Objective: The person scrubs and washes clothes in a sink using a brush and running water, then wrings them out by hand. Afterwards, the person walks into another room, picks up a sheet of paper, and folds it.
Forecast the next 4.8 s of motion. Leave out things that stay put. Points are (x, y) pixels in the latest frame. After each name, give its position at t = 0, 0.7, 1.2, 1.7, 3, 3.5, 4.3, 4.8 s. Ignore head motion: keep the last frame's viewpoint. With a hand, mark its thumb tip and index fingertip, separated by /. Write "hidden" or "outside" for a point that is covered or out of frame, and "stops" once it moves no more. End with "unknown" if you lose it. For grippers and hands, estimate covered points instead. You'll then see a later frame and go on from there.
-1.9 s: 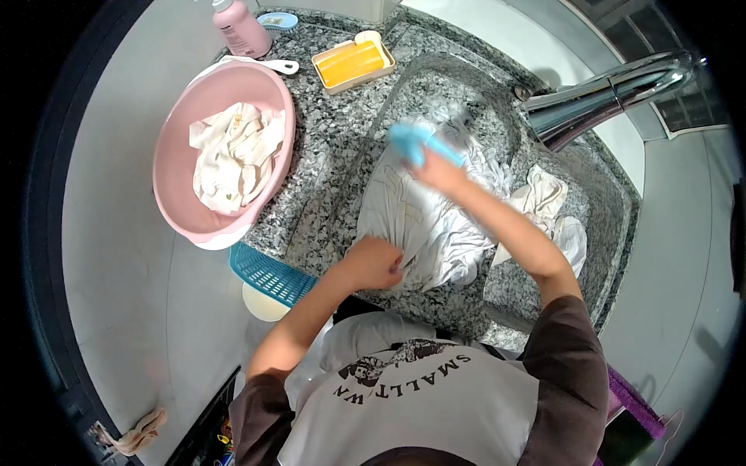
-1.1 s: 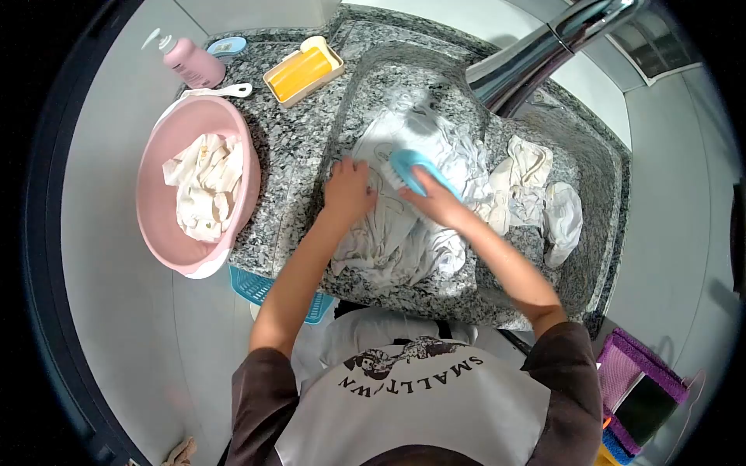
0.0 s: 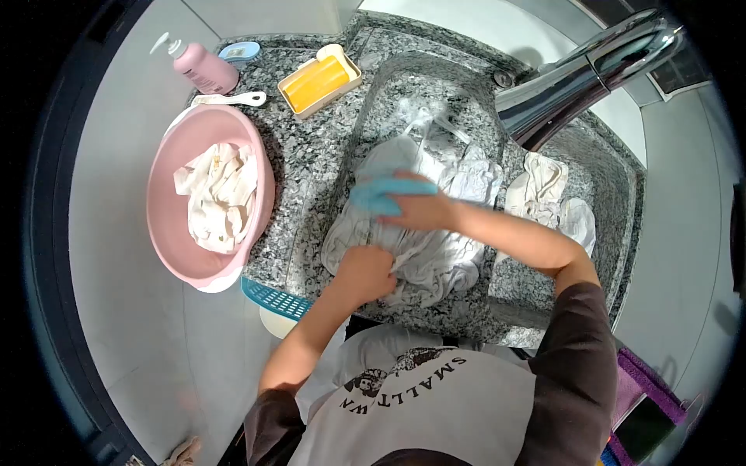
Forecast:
blue scrub brush: (390, 192) (480, 196) (432, 188) (453, 157) (426, 160) (406, 132) (501, 161) (623, 166)
wet pale grey-white garment: (416, 231) (414, 223) (405, 236) (411, 222) (404, 215) (400, 206) (410, 190) (429, 146)
left hand: (387, 276)/(379, 271) (424, 192)/(429, 171) (375, 179)/(375, 174) (368, 188)/(368, 186) (412, 279)/(406, 270) (408, 279)/(402, 273) (422, 228)/(419, 205) (465, 142)/(454, 121)
right hand: (382, 217)/(366, 192) (463, 202)/(478, 188) (410, 206)/(431, 171) (439, 169)/(454, 144) (414, 170)/(410, 145) (398, 151)/(399, 125) (481, 179)/(496, 154) (605, 161)/(625, 155)

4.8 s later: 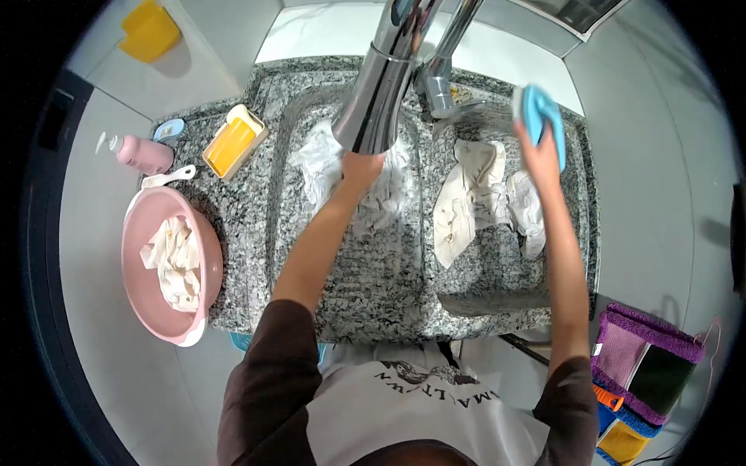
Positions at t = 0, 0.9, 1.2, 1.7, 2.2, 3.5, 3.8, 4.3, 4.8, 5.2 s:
blue scrub brush: (540, 121) (491, 44) (500, 47) (509, 39) (500, 40) (507, 42) (533, 108) (370, 188) (340, 186) (399, 187)
wet pale grey-white garment: (347, 169) (347, 179) (348, 177) (345, 177) (346, 179) (341, 178) (338, 168) (332, 185) (337, 208) (344, 201)
left hand: (380, 154)/(366, 138) (366, 203)/(359, 195) (365, 199)/(359, 194) (364, 201)/(358, 193) (363, 199)/(356, 196) (364, 200)/(358, 195) (371, 198)/(368, 177) (363, 233)/(357, 209) (346, 259)/(344, 249) (362, 265)/(360, 244)
right hand: (515, 124)/(542, 109) (462, 42)/(491, 36) (470, 41)/(503, 36) (479, 30)/(514, 30) (469, 34)/(504, 33) (480, 35)/(512, 30) (505, 105)/(535, 98) (347, 206)/(364, 174) (333, 206)/(336, 179) (379, 203)/(399, 173)

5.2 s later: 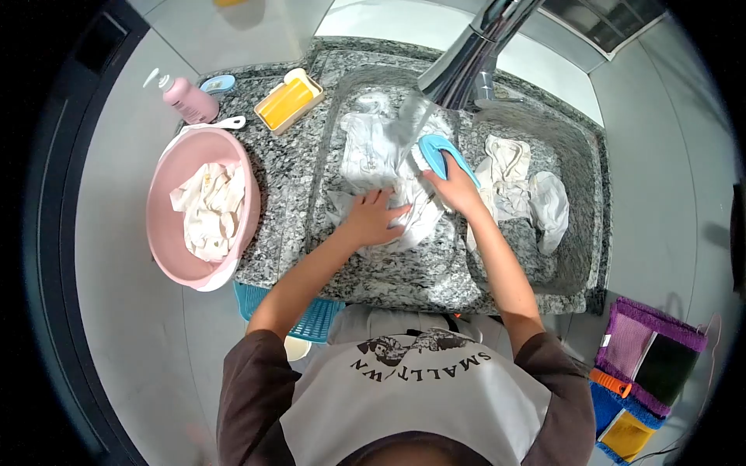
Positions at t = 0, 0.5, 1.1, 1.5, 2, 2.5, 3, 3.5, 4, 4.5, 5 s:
blue scrub brush: (444, 161) (477, 188) (473, 190) (469, 195) (473, 193) (484, 197) (447, 190) (450, 192) (436, 167) (394, 150) (406, 163)
wet pale grey-white garment: (390, 169) (390, 136) (386, 136) (386, 137) (394, 139) (400, 132) stops
left hand: (400, 231)/(399, 211) (394, 163)/(395, 146) (427, 171)/(425, 154) (418, 167)/(414, 146) (371, 187)/(373, 170) (413, 165)/(414, 153) (411, 182)/(408, 156) (415, 129)/(411, 145) (411, 138)/(410, 160) (388, 139)/(375, 128) (394, 156)/(399, 146)
right hand: (426, 171)/(444, 149) (460, 199)/(480, 178) (456, 200)/(475, 182) (453, 206)/(471, 188) (457, 205)/(472, 187) (468, 209)/(482, 191) (431, 202)/(447, 181) (435, 200)/(450, 181) (418, 181)/(434, 156) (399, 128)/(380, 133) (398, 140)/(392, 146)

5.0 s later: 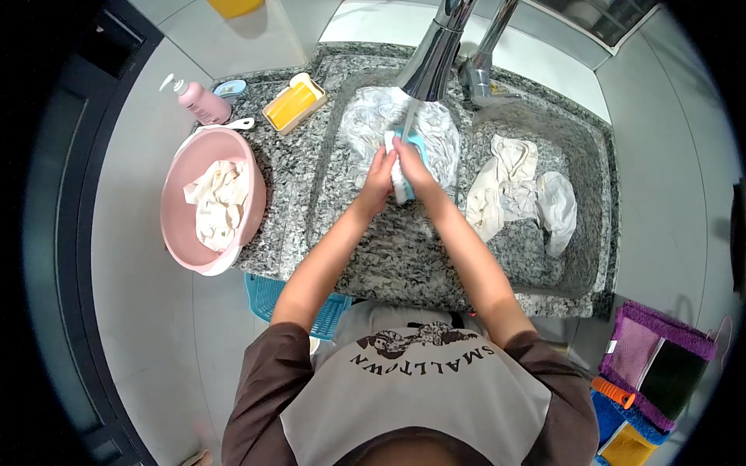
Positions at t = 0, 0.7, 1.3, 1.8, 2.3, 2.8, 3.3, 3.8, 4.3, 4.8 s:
blue scrub brush: (404, 161) (415, 166) (412, 150) (421, 164) (450, 152) (429, 210) (516, 213) (518, 253) (515, 243) (515, 243)
left hand: (391, 153)/(397, 144) (399, 154)/(408, 144) (376, 167)/(385, 163) (381, 169)/(388, 167) (396, 123)/(390, 141) (421, 115)/(414, 135) (423, 128)/(419, 143) (418, 149)/(420, 159) (406, 154)/(409, 161) (379, 140)/(385, 141)
right hand: (396, 139)/(392, 145) (436, 138)/(407, 143) (431, 111)/(402, 118) (415, 132)/(401, 142) (432, 140)/(437, 136) (402, 222)/(420, 181) (492, 220)/(512, 186) (501, 247)/(519, 242) (501, 241)/(507, 243) (379, 119)/(379, 128)

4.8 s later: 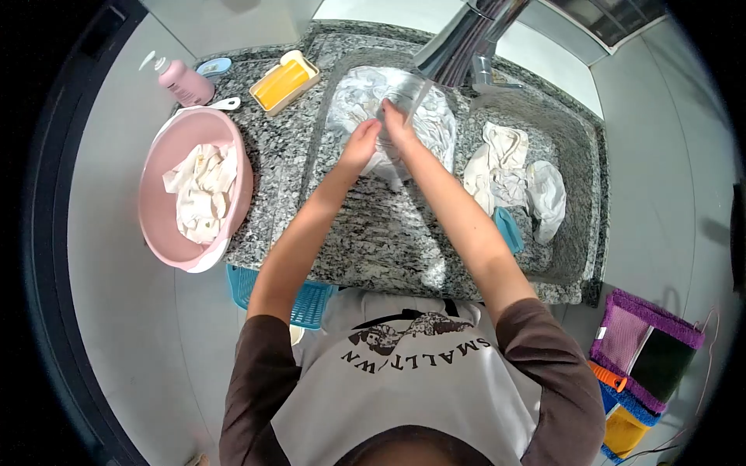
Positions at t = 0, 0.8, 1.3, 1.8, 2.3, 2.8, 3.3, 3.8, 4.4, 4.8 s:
wet pale grey-white garment: (393, 116) (393, 116) (390, 118) (394, 114) (395, 114) (388, 124) (390, 122) (383, 121) (375, 122) (373, 131)
left hand: (376, 123)/(381, 124) (387, 112)/(394, 122) (368, 177)/(365, 158) (394, 132)/(387, 114) (402, 140)/(391, 118) (354, 169)/(345, 143) (369, 152)/(359, 136) (357, 159)/(353, 140) (377, 152)/(377, 136) (362, 187)/(361, 159)
right hand: (376, 101)/(374, 110) (385, 120)/(391, 119) (376, 144)/(391, 121) (404, 148)/(409, 125) (414, 153)/(414, 134) (352, 159)/(355, 136) (358, 170)/(357, 146) (381, 149)/(389, 132) (386, 156)/(385, 150) (386, 146)/(399, 127)

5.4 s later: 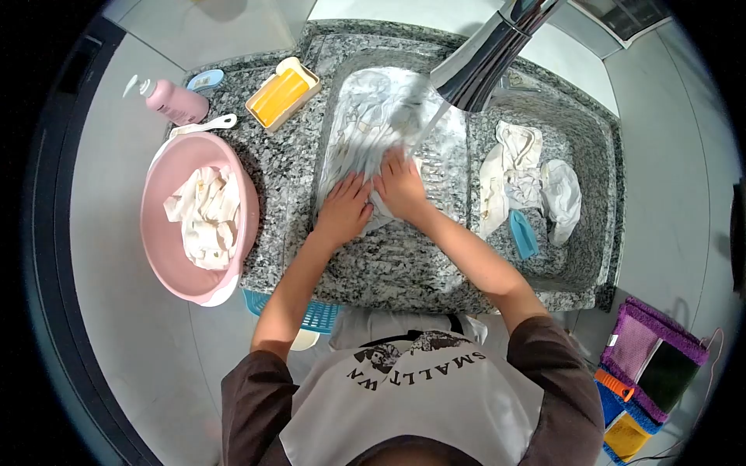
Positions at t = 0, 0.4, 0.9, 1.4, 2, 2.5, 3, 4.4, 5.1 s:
blue scrub brush: (522, 234) (522, 234) (522, 234) (522, 234) (522, 234) (522, 234) (530, 224) (415, 158) (439, 149)
wet pale grey-white garment: (382, 140) (384, 140) (387, 139) (385, 140) (377, 145) (378, 146) (376, 157) (358, 157) (356, 159)
left hand: (368, 205)/(368, 178) (370, 205)/(369, 181) (369, 203)/(369, 181) (384, 179)/(377, 155) (384, 210)/(383, 184) (366, 218)/(370, 200) (414, 165)/(414, 141) (396, 216)/(396, 194) (396, 215)/(397, 194)
right hand: (373, 181)/(382, 155) (393, 165)/(413, 142) (375, 186)/(377, 162) (392, 190)/(398, 187) (395, 166)/(399, 146) (375, 195)/(374, 172) (498, 238)/(524, 229) (425, 145)/(400, 146) (462, 128)/(435, 119)

